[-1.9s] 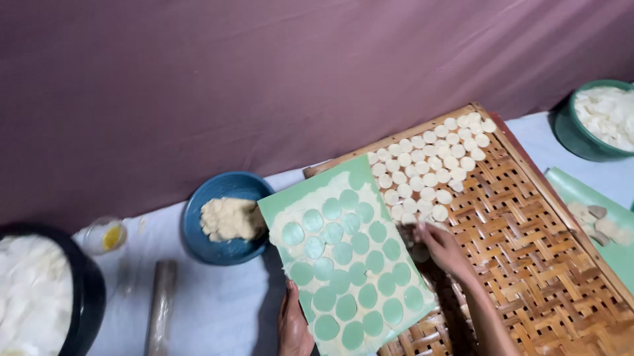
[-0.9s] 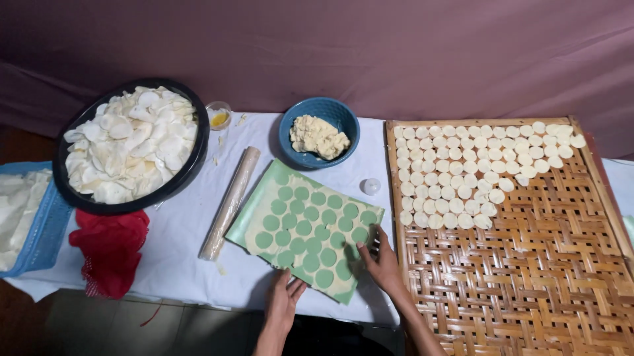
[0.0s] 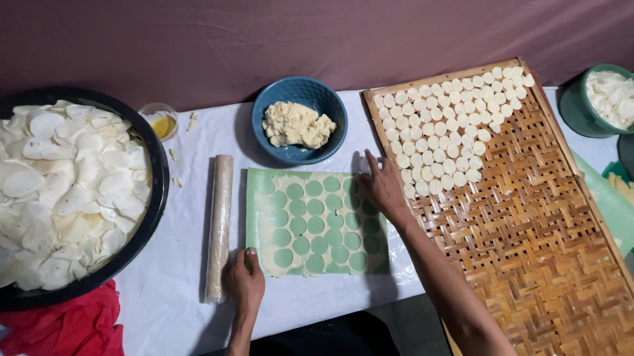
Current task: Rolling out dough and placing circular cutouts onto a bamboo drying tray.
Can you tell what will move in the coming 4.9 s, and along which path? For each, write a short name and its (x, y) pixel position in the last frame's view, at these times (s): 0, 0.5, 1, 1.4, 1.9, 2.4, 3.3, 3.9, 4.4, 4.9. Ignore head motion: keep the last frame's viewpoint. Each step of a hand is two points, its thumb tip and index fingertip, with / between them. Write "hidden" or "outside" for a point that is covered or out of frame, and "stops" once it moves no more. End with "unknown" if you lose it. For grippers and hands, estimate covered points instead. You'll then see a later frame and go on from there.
sheet of dough: (321, 224) (315, 223) (315, 223) (315, 223) (315, 223) (300, 228) (287, 225) (295, 213) (308, 206) (296, 208)
small white round cutter: (368, 164) (386, 210) (330, 208) (370, 228) (380, 241) (318, 224) (301, 225) (349, 240) (353, 240) (370, 228)
left hand: (253, 252)/(254, 256) (244, 251)/(249, 259) (241, 252)/(247, 263) (242, 251)/(249, 264) (238, 252)/(246, 265) (239, 255)/(250, 268) (250, 262)/(263, 265) (275, 258)/(274, 254) (299, 213)/(298, 200) (346, 203)/(338, 181)
right hand: (357, 177)/(367, 150) (389, 216)/(392, 208) (327, 215)/(333, 202) (366, 234)/(379, 223) (380, 252)/(384, 236) (318, 232)/(320, 217) (296, 226)/(304, 222) (344, 248)/(355, 232) (347, 247)/(357, 232) (364, 230)/(381, 214)

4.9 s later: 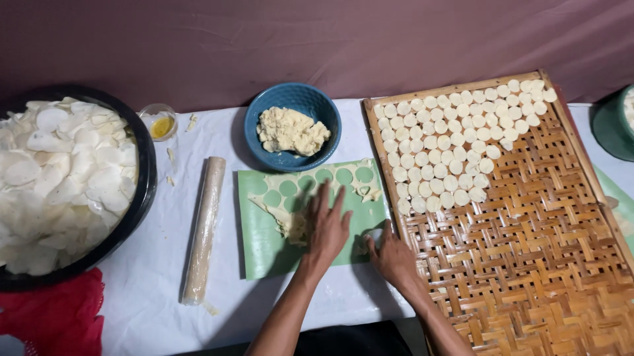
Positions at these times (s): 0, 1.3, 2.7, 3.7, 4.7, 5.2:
sheet of dough: (296, 212) (294, 223) (313, 230) (306, 222) (299, 222) (297, 227)
small white round cutter: (373, 237) (341, 210) (359, 245) (386, 232) (320, 183) (276, 186)
left hand: (350, 210)/(343, 187) (242, 257)/(240, 266) (276, 244)/(282, 237) (274, 237)/(275, 213) (249, 226)/(252, 217) (253, 224)/(256, 217)
right hand: (368, 238)/(387, 224) (341, 214)/(346, 201) (352, 243)/(370, 239) (382, 228)/(401, 231) (324, 183)/(336, 182) (281, 194)/(294, 182)

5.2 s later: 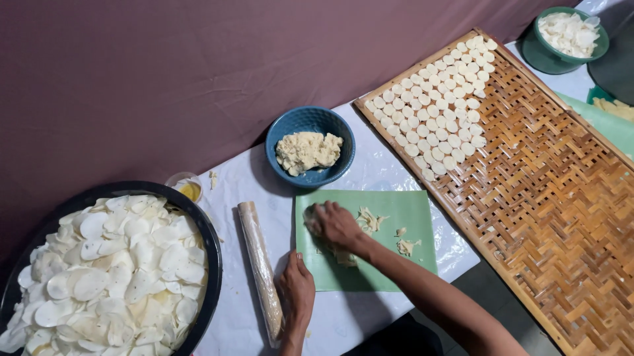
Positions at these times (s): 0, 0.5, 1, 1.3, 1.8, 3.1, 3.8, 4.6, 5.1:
sheet of dough: (339, 247) (353, 238) (353, 238) (353, 238) (354, 242) (336, 244) (363, 256) (346, 254) (353, 257)
small white round cutter: (312, 216) (389, 210) (410, 237) (420, 233) (386, 239) (373, 177) stops
left hand: (300, 260)/(298, 253) (308, 258)/(307, 259) (307, 258)/(304, 262) (312, 259)/(310, 263) (307, 259)/(307, 265) (300, 289)/(303, 290) (320, 280)/(313, 271) (344, 262)/(340, 254) (337, 283)/(332, 279)
right hand: (312, 222)/(317, 208) (383, 209)/(394, 210) (404, 238)/(413, 239) (411, 233)/(421, 229) (378, 239)/(389, 234) (332, 260)/(348, 217) (392, 262)/(389, 236) (363, 259)/(351, 243) (367, 261)/(365, 233)

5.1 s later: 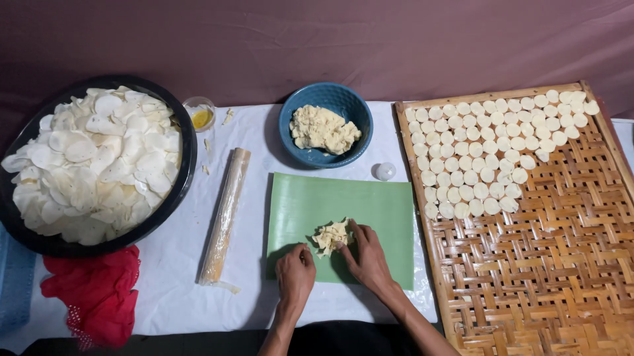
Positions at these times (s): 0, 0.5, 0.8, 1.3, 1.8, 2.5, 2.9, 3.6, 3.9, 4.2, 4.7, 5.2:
plastic-wrapped wooden rolling pin: (225, 217) (225, 217) (225, 217) (222, 222) (345, 266) (322, 232) (322, 217) (321, 220) (321, 219) (324, 232) (318, 239) (319, 237)
left hand: (306, 253)/(305, 248) (321, 243)/(317, 238) (262, 238)/(253, 229) (236, 256)/(220, 255) (318, 265)/(320, 267) (316, 250)/(299, 231) (305, 216)/(293, 193) (310, 233)/(297, 211) (309, 205)/(293, 187) (311, 221)/(295, 199) (305, 241)/(297, 215) (309, 232)/(295, 212)
right hand: (339, 246)/(352, 221) (352, 253)/(347, 229) (332, 249)/(339, 219) (388, 245)/(397, 223) (341, 260)/(343, 257) (356, 249)/(361, 228) (358, 216)/(367, 211) (351, 232)/(358, 204) (349, 203)/(356, 183) (351, 231)/(357, 209) (348, 234)/(353, 206) (344, 226)/(354, 197)

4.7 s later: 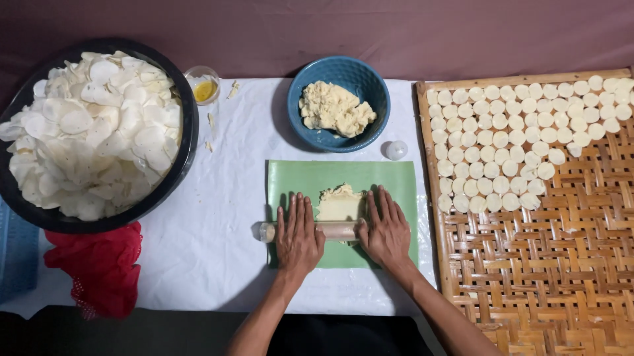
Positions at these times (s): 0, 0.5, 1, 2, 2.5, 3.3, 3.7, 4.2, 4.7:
plastic-wrapped wooden rolling pin: (333, 231) (333, 228) (335, 221) (337, 237) (333, 263) (336, 273) (340, 259) (339, 249) (338, 238)
left hand: (316, 225)/(310, 197) (321, 216)/(307, 194) (327, 203)/(308, 181) (321, 206)/(303, 185) (331, 277)/(316, 249) (323, 287)/(322, 260) (330, 256)/(317, 228) (325, 240)/(315, 214) (336, 220)/(314, 195)
right hand: (362, 220)/(369, 191) (358, 211)/(371, 182) (361, 200)/(371, 175) (371, 204)/(379, 191) (369, 261)/(375, 239) (350, 246)/(349, 238) (368, 268)/(381, 239) (363, 247)/(373, 220) (361, 227)/(376, 197)

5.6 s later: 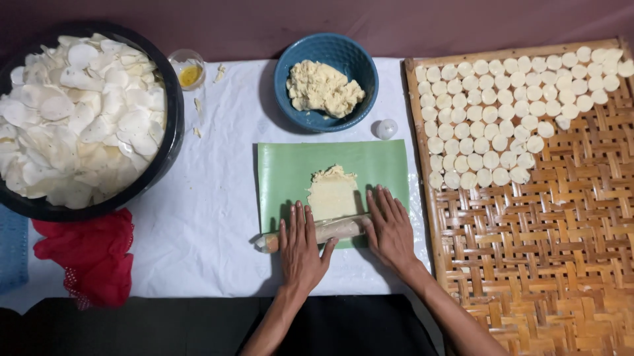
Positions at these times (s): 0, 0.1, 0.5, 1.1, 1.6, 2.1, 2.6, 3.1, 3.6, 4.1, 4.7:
green plastic mat: (334, 195) (334, 195) (336, 199) (328, 210) (328, 210) (328, 210) (328, 210) (332, 217) (327, 220) (294, 217) (281, 210)
sheet of dough: (333, 200) (333, 200) (335, 205) (324, 217) (324, 217) (324, 217) (324, 217) (328, 217) (323, 218) (297, 213) (282, 210)
plastic-wrapped wooden rolling pin: (331, 231) (330, 226) (322, 223) (312, 213) (306, 184) (306, 187) (306, 195) (308, 186) (302, 195) (298, 182) (289, 188)
left hand: (335, 238)/(306, 207) (334, 236)/(314, 207) (314, 239)/(302, 218) (314, 229)/(294, 205) (289, 155)/(254, 139) (293, 166)/(264, 145) (304, 201)/(285, 180) (301, 207)/(284, 190) (301, 213)/(284, 200) (291, 200)/(276, 184) (263, 182)/(242, 171)
right hand: (364, 220)/(369, 192) (369, 188)/(372, 165) (352, 155)/(343, 130) (342, 189)/(342, 163) (327, 144)/(336, 132) (331, 152)/(346, 137) (342, 177)/(351, 148) (383, 178)/(393, 176) (381, 180)/(397, 189) (364, 226)/(364, 222) (278, 157)/(284, 144)

